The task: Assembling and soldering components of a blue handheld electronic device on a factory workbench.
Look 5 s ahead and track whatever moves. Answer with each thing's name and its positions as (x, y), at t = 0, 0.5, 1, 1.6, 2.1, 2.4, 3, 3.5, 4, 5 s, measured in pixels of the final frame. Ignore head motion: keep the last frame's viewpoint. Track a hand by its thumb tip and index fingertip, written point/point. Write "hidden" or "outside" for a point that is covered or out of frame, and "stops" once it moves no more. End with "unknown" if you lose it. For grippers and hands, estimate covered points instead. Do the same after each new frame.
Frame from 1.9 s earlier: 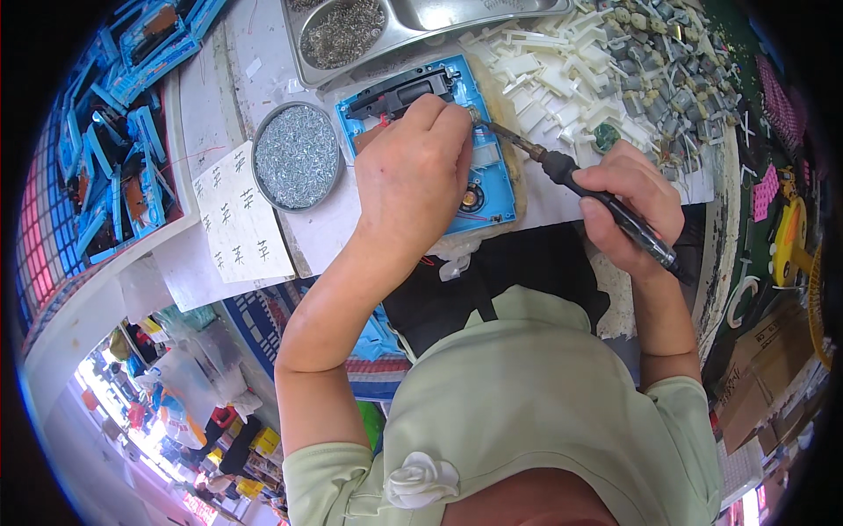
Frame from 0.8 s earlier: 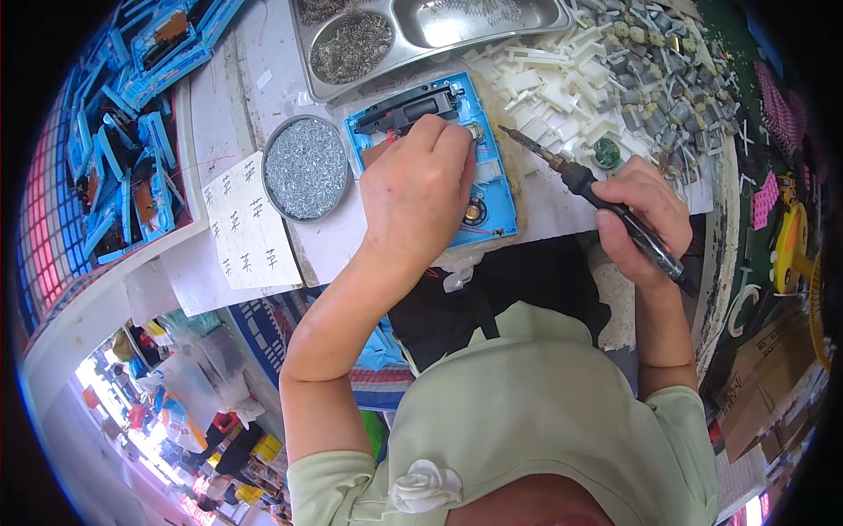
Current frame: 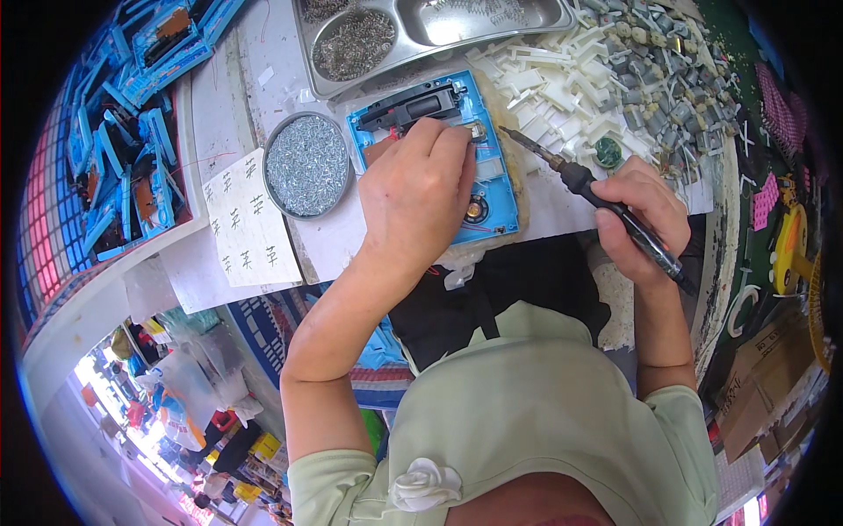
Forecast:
black soldering iron: (595, 192) (592, 191) (589, 189) (579, 181) (579, 194) (576, 195) (587, 193) (588, 194) (593, 192) (602, 188)
left hand: (466, 148)/(465, 140) (445, 149)/(447, 137) (468, 145)/(467, 137) (466, 146)/(464, 140) (469, 146)/(464, 140) (469, 146)/(467, 141) (468, 148)/(466, 142) (468, 145)/(466, 139) (467, 150)/(466, 142) (390, 156)/(365, 127)
right hand: (596, 210)/(600, 183) (595, 208)/(598, 183) (591, 209)/(595, 181) (580, 202)/(583, 173) (578, 212)/(583, 185) (576, 212)/(580, 186) (587, 211)/(594, 185) (588, 213)/(594, 187) unknown

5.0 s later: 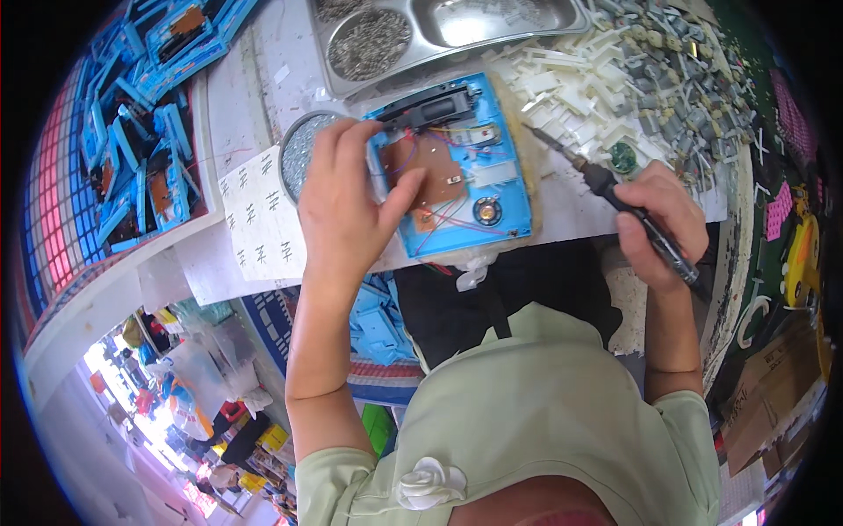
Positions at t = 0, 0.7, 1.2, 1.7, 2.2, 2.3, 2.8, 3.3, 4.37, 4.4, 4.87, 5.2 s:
black soldering iron: (615, 195) (614, 195) (612, 192) (609, 192) (543, 188) (539, 187) (532, 185) (530, 186) (552, 185) (554, 183) (555, 183) (540, 181)
left hand: (405, 157)/(381, 127) (456, 174)/(466, 153) (478, 155)/(487, 142) (435, 153)/(433, 143) (426, 134)/(416, 134) (426, 135)/(417, 135) (427, 135)/(415, 135) (426, 135)/(417, 135) (417, 150)/(410, 137) (418, 151)/(411, 138) (436, 140)/(427, 137) (438, 138)/(430, 138)
right hand: (615, 215)/(621, 188) (615, 215)/(619, 186) (611, 209)/(618, 182) (608, 209)/(615, 181) (542, 201)/(540, 176) (539, 202)/(537, 178) (531, 197)/(527, 175) (535, 197)/(521, 182) (555, 202)/(548, 179) (557, 201)/(551, 177) (558, 199)/(554, 175) (542, 194)/(533, 174)

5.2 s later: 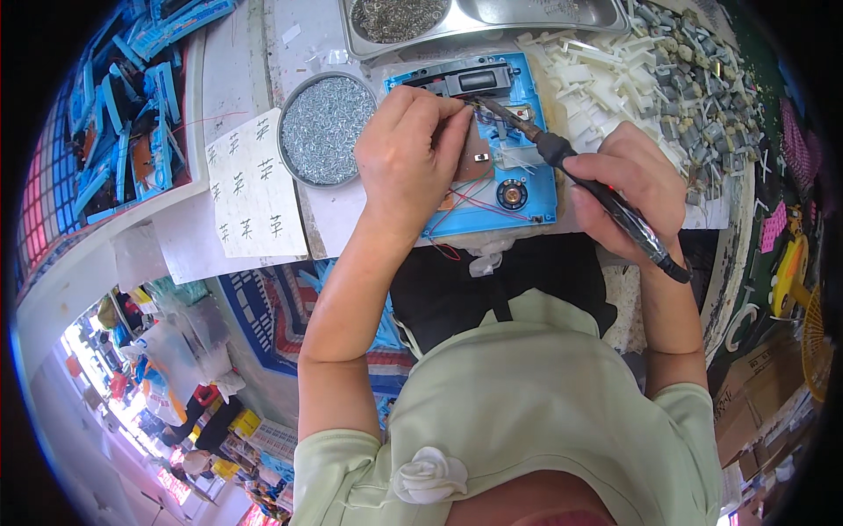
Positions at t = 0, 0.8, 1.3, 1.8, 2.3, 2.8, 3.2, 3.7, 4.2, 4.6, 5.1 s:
black soldering iron: (577, 168) (570, 164) (569, 163) (569, 163) (576, 169) (599, 176) (645, 162) (539, 87) (545, 100) (645, 211) (615, 210)
right hand: (574, 182)/(574, 160) (568, 175)/(565, 155) (565, 175)/(564, 156) (567, 174)/(563, 154) (574, 184)/(573, 161) (598, 188)/(600, 169) (639, 194)/(650, 156) (533, 142)/(526, 86) (543, 143)/(535, 96) (654, 236)/(645, 197) (617, 229)/(612, 200)

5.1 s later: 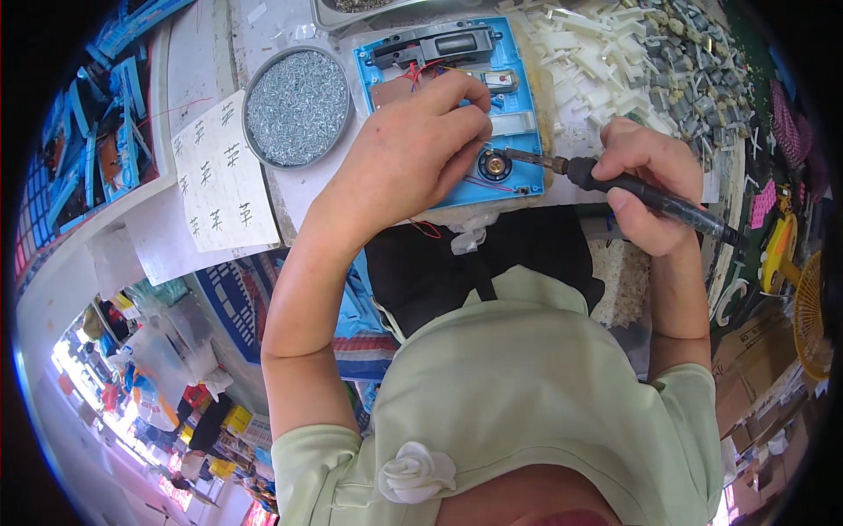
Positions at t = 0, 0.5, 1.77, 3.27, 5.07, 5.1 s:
left hand: (473, 145)/(476, 134) (472, 146)/(477, 135) (478, 155)/(482, 146) (430, 169)/(462, 142) (298, 82)/(263, 30) (241, 85)/(202, 37)
right hand: (610, 200)/(604, 170) (613, 194)/(605, 165) (611, 201)/(603, 170) (786, 198)/(778, 175) (688, 91)/(670, 45) (755, 162)/(730, 77)

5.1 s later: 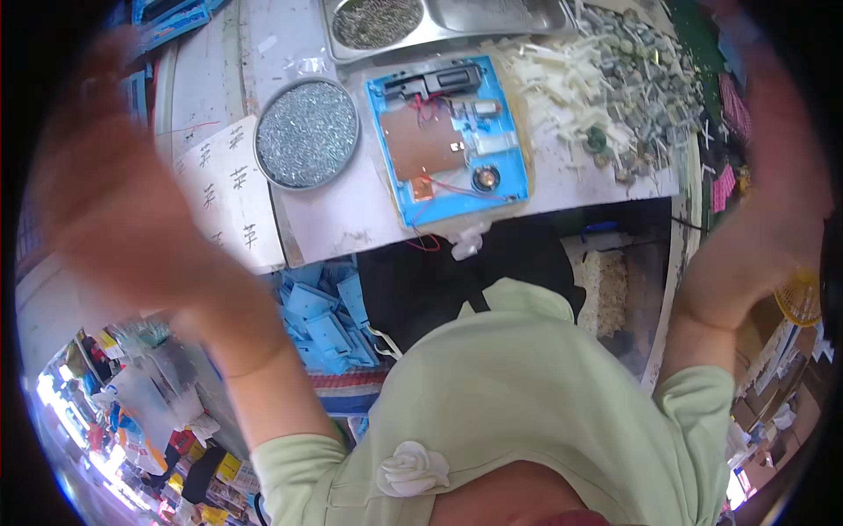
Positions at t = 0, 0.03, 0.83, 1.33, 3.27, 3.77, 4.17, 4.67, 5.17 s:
left hand: (337, 101)/(314, 54) (294, 96)/(267, 48) (231, 163)/(216, 134) (165, 271)/(128, 245) unknown
right hand: (621, 91)/(609, 62) (666, 119)/(647, 74) (589, 127)/(577, 90) (580, 113)/(568, 80) unknown

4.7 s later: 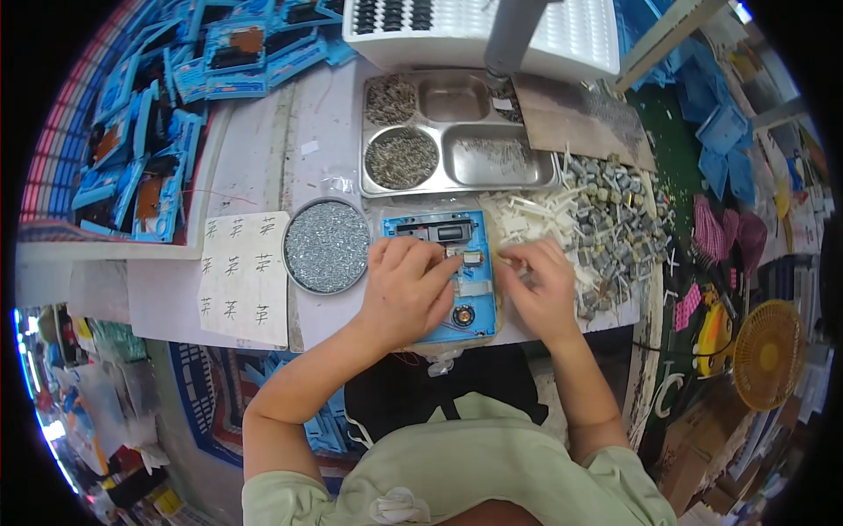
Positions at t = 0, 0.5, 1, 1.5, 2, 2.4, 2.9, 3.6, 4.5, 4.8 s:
blue plastic back cover: hidden hidden hidden hidden hidden (722, 93) (451, 201) (439, 272) stops
left hand: (446, 285)/(457, 263) (453, 274)/(465, 254) (450, 277)/(468, 253) (446, 280)/(468, 258) (436, 282)/(457, 255) (463, 281)/(481, 257) (444, 262)/(400, 184) (425, 309)/(379, 249) (423, 311)/(377, 255) (417, 315)/(382, 267)
right hand: (503, 272)/(509, 261) (478, 258)/(484, 250) (473, 259)/(487, 257) (695, 153)/(702, 159) (706, 145)/(709, 143) (749, 125)/(751, 122) (527, 266)/(548, 201) (489, 310)/(482, 263) (491, 309)/(486, 268) (491, 308)/(482, 271)

